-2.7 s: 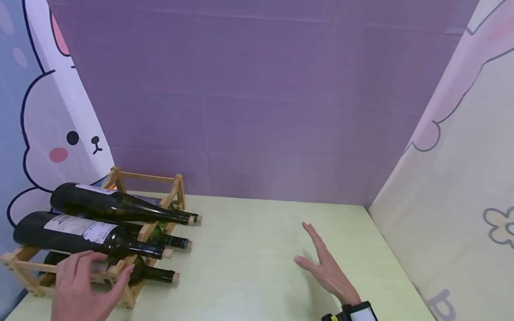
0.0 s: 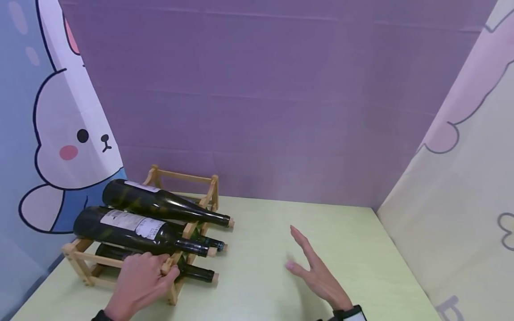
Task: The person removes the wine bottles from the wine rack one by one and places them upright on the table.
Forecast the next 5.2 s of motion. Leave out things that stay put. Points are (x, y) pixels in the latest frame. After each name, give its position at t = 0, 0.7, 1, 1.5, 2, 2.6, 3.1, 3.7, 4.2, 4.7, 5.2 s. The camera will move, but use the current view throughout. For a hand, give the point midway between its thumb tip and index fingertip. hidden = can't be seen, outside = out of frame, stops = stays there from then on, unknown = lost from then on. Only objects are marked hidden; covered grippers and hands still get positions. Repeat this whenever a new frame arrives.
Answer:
dark green wine bottle with rounded shoulders and white label: (138, 231) (138, 231) (138, 231) (138, 231) (138, 231) (138, 231) (138, 231) (143, 229) (143, 229) (146, 227) (166, 222)
left hand: (171, 264) (168, 264) (168, 264) (168, 265) (182, 262) stops
right hand: (287, 241) (253, 241) (238, 241) (218, 240) (215, 238) (209, 234) (203, 238) (204, 244) (206, 244) (211, 241) (229, 237)

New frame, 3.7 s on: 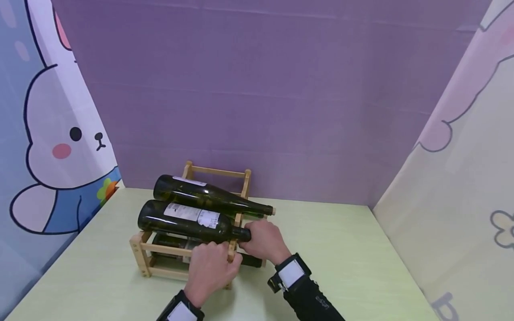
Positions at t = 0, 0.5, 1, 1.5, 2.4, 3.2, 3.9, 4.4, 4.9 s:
dark green wine bottle with rounded shoulders and white label: (198, 221) (198, 221) (202, 219) (223, 214) (253, 218) (259, 225) (258, 234) (256, 239) (257, 233)
left hand: (228, 253) (228, 253) (228, 253) (228, 254) (229, 246) (235, 222) (240, 227) (238, 232) (234, 230)
right hand: (242, 237) (245, 237) (250, 234) (268, 230) (297, 234) (307, 241) (306, 242) (302, 245) (303, 212)

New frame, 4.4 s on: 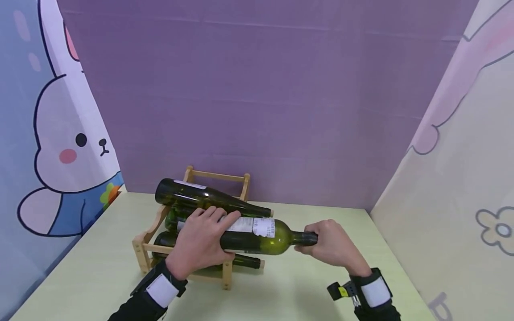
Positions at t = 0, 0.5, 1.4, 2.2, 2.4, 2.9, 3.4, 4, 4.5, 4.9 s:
dark green wine bottle with rounded shoulders and white label: (254, 235) (255, 230) (265, 215) (275, 224) (278, 224) (278, 231) (284, 234) (295, 232) (305, 225) (316, 216)
left hand: (237, 232) (234, 230) (249, 230) (272, 239) (274, 240) (276, 244) (277, 248) (249, 238) (228, 254) (225, 255)
right hand: (299, 245) (299, 212) (302, 206) (279, 199) (274, 199) (266, 208) (272, 210) (285, 211) (294, 205) (306, 197)

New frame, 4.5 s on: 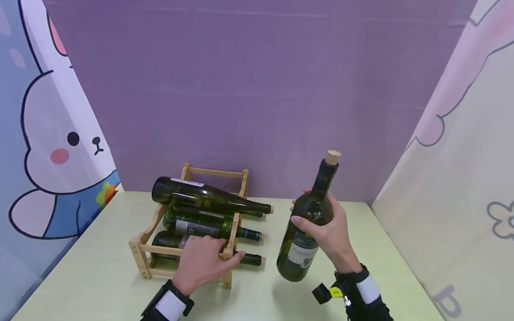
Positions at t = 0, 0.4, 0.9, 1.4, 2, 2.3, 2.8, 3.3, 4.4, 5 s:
dark green wine bottle with rounded shoulders and white label: (308, 222) (318, 212) (331, 200) (336, 192) (347, 193) stops
right hand: (295, 202) (308, 193) (320, 183) (325, 175) (337, 175) (338, 178) (340, 180) (343, 181) (342, 190) (326, 193)

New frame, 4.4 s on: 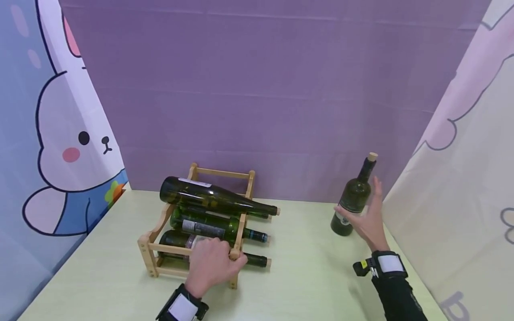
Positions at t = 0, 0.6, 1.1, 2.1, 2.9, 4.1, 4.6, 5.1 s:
right hand: (349, 192) (332, 195) (298, 199) (270, 201) (257, 202) (256, 210) (258, 209) (260, 209)

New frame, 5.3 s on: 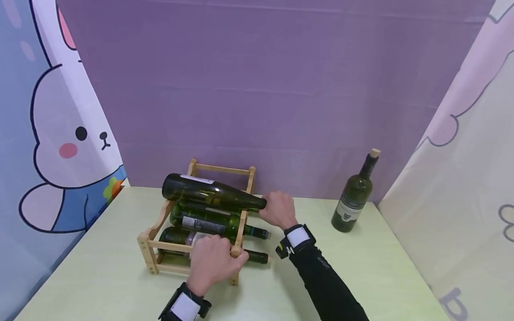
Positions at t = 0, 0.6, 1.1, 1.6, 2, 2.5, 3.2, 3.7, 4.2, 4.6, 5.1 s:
slender tapered green wine bottle: (218, 193) (229, 195) (240, 196) (254, 199) (260, 203) (269, 205) (269, 214) (271, 217) (273, 219) stops
left hand: (233, 250) (233, 252) (233, 252) (234, 251) (240, 244) (230, 222) (248, 212) (251, 214) (253, 215) (249, 220) (243, 220)
right hand: (263, 206) (275, 208) (287, 209) (299, 214) (307, 218) (315, 221) (317, 227) (317, 228) (318, 229) (315, 233) (317, 212)

